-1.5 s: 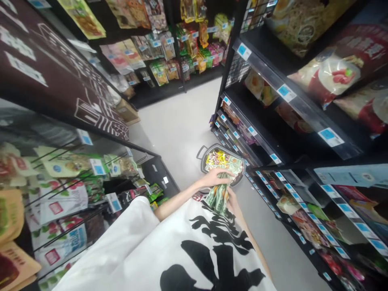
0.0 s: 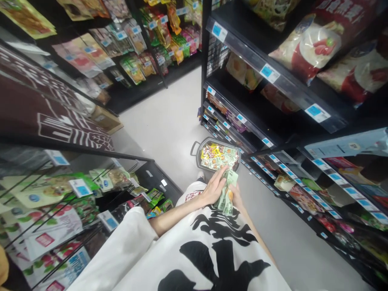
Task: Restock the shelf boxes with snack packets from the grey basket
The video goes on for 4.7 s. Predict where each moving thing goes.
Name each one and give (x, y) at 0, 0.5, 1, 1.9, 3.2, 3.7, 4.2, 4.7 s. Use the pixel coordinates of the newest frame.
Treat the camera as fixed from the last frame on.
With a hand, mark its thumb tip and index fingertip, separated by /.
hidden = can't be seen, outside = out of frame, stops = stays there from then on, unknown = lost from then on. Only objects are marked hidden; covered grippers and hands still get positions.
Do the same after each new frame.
stack of light green snack packets: (227, 192) (223, 192) (237, 195) (305, 272) (314, 264) (315, 243) (312, 234) (329, 242)
left hand: (225, 178)/(228, 165) (226, 196)/(224, 181) (235, 210)/(236, 192) (299, 280)/(302, 267) (356, 284)/(347, 264) (320, 253)/(328, 243) unknown
right hand: (227, 184)/(227, 176) (221, 184)/(227, 174) (229, 196)/(236, 188) (314, 284)/(318, 265) (322, 270)/(305, 253) (325, 253)/(313, 235) (324, 249)/(312, 226) (338, 252)/(327, 232)

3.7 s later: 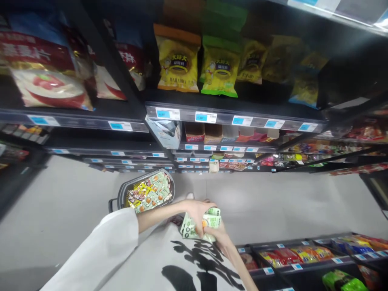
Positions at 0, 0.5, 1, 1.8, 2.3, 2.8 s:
stack of light green snack packets: (202, 224) (196, 219) (218, 208) (249, 195) (248, 195) (253, 195)
right hand: (204, 231)/(207, 213) (202, 227)/(201, 206) (221, 213)/(219, 197) (253, 197)/(246, 187) (250, 191)/(244, 186) (254, 190)/(246, 187)

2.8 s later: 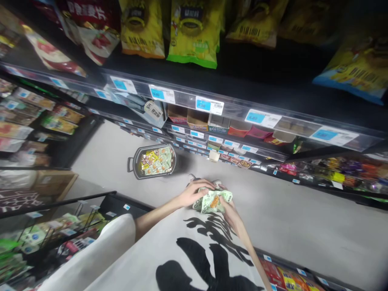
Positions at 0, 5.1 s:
stack of light green snack packets: (214, 201) (183, 197)
left hand: (210, 190)/(216, 190) (172, 194)/(179, 197)
right hand: (220, 196)/(219, 189) (186, 196)/(194, 196)

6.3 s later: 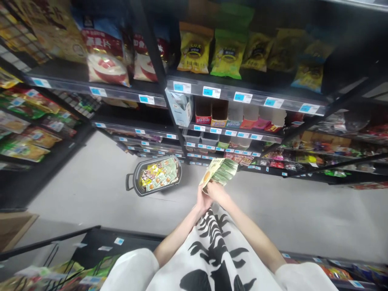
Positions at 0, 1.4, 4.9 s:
left hand: (205, 183)/(210, 181) (203, 186)/(207, 187) (191, 184)/(190, 186)
right hand: (209, 190)/(207, 190) (216, 193)/(219, 194) (203, 166)/(206, 167)

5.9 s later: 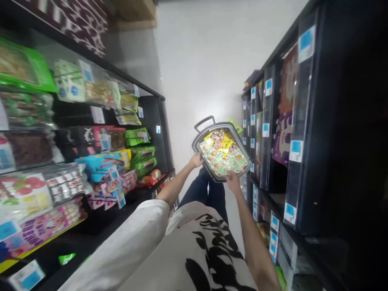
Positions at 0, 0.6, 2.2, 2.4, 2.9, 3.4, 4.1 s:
bunch of light green snack packets: (223, 161) (223, 163) (224, 167) stops
left hand: (202, 162)/(202, 157) (206, 153)/(204, 144) (212, 169)/(215, 168) (211, 168)/(214, 167) (210, 170)/(215, 170) (211, 171)/(213, 173) (213, 171)/(217, 169)
right hand: (226, 178)/(226, 174) (219, 163)/(221, 155) (216, 172)/(213, 167) (216, 172)/(212, 168) (226, 175)/(225, 174) (221, 176)/(218, 176) (228, 166)/(228, 168)

